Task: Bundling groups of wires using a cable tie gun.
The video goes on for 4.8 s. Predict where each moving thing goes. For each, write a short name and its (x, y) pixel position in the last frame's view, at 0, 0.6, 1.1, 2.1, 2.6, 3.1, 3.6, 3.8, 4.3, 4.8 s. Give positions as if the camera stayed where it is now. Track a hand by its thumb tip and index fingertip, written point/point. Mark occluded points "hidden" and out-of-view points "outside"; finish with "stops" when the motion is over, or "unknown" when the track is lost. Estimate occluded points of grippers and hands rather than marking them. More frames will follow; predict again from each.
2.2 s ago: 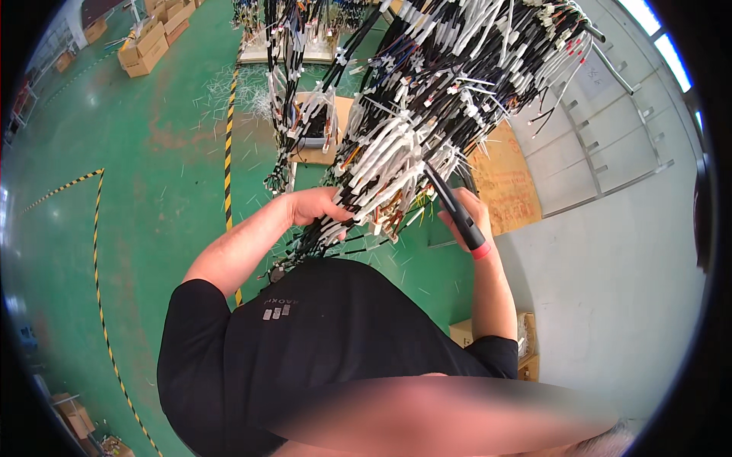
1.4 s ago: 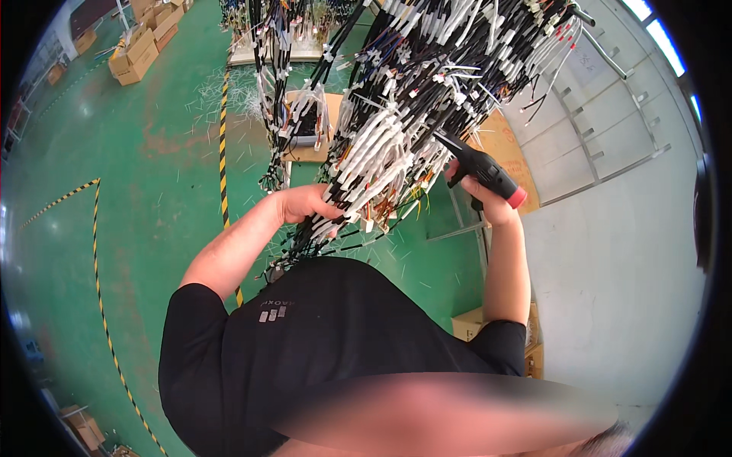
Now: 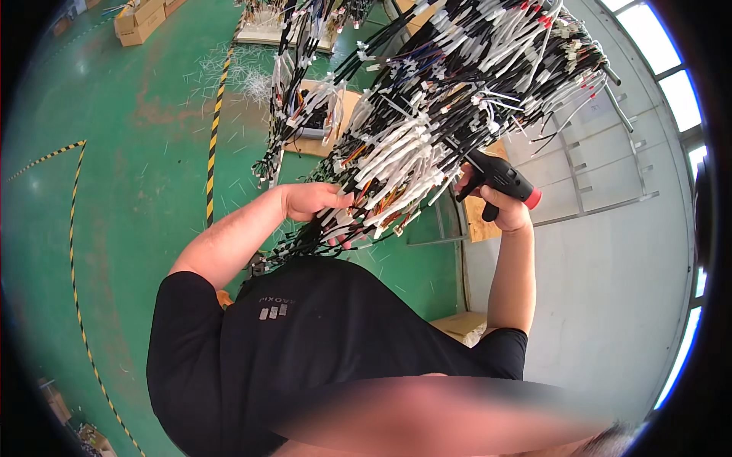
black cable tie gun with red cap: (499, 175) (466, 215) (443, 206) (468, 213) (532, 193) (534, 166) (527, 163) (529, 153) (503, 182) (474, 189)
black and white wire harness bundle: (391, 160) (389, 161) (386, 170) (414, 184) (415, 181) (416, 177) (415, 171) (410, 171) (411, 169) (397, 169)
left hand: (354, 196)/(369, 213) (352, 212)/(362, 205) (361, 223)/(368, 212) (382, 246)/(389, 232) (386, 238)/(381, 217) (387, 232)/(383, 208) (385, 226)/(380, 200) (382, 221)/(373, 198) (378, 220)/(368, 193) (367, 224)/(372, 208)
right hand: (483, 191)/(471, 160) (451, 229)/(447, 208) (419, 217)/(436, 182) (451, 222)/(455, 198) (519, 209)/(518, 192) (529, 191)/(525, 174) (526, 191)/(519, 170) (519, 184)/(516, 167) (501, 186)/(510, 183) (449, 199)/(454, 173)

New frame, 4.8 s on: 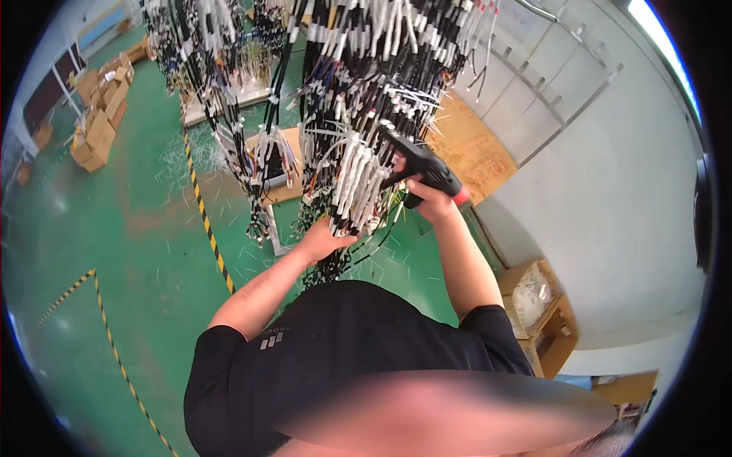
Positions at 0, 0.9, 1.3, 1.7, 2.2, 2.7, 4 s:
black cable tie gun with red cap: (427, 165) (442, 150) (443, 126) (447, 128) (452, 123) (454, 134) (476, 108)
black and white wire harness bundle: (358, 179) (326, 169) (330, 170) (335, 168) (337, 167) (345, 169) (345, 168)
left hand: (354, 240)/(353, 224) (323, 242)/(319, 236) (322, 241)/(319, 236) (330, 241)/(321, 235) (329, 241)/(326, 233) (334, 242)/(326, 232) (340, 217)/(329, 218)
right hand: (407, 185)/(402, 159) (428, 161)/(428, 146) (429, 141)/(424, 122) (430, 142)/(422, 124) (437, 138)/(428, 120) (434, 147)/(432, 135) (460, 122)/(456, 103)

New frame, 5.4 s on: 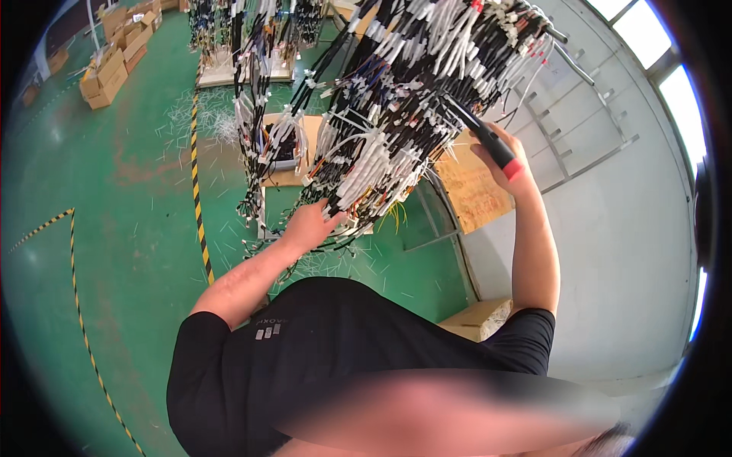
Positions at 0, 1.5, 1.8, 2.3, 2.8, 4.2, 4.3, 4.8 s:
right hand: (476, 147)/(476, 131) (476, 150)/(470, 134) (476, 149)/(473, 134) (490, 161)/(481, 144) (483, 146)/(476, 130) (466, 162)/(466, 145) (470, 159)/(466, 136) (477, 153)/(475, 135)

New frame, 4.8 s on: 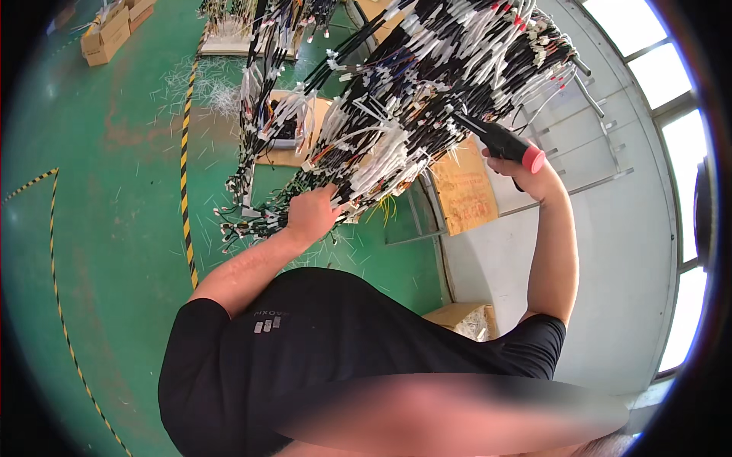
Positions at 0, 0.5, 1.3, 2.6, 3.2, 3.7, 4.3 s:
black cable tie gun with red cap: (502, 142) (485, 169) (395, 212) (408, 212) (481, 246) (435, 195) (447, 167)
black and white wire harness bundle: (377, 157) (379, 159) (374, 163) (378, 157) (360, 155) (362, 157) (356, 148)
left hand: (343, 207)/(332, 192) (349, 205)/(334, 191) (340, 212)/(342, 211) (344, 211)/(342, 203) (333, 195)/(332, 206) (344, 218)/(344, 212) (328, 207)/(323, 201)
right hand: (489, 161)/(489, 144) (470, 169)/(480, 153) (375, 227)/(376, 199) (393, 226)/(388, 194) (463, 242)/(470, 227) (415, 210)/(411, 184) (427, 171)/(432, 152)

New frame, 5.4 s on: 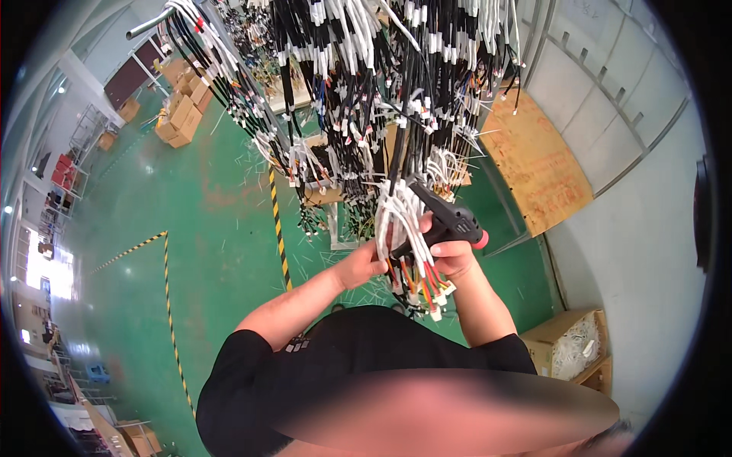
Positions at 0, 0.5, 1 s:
black cable tie gun with red cap: (450, 218) (396, 230) (430, 141)
black and white wire harness bundle: (399, 214) (355, 217) (241, 180)
left hand: (390, 267)/(408, 234) (353, 252)/(366, 224) (211, 216)/(248, 250)
right hand: (436, 251)/(422, 218) (379, 263)/(366, 229) (398, 150)/(401, 122)

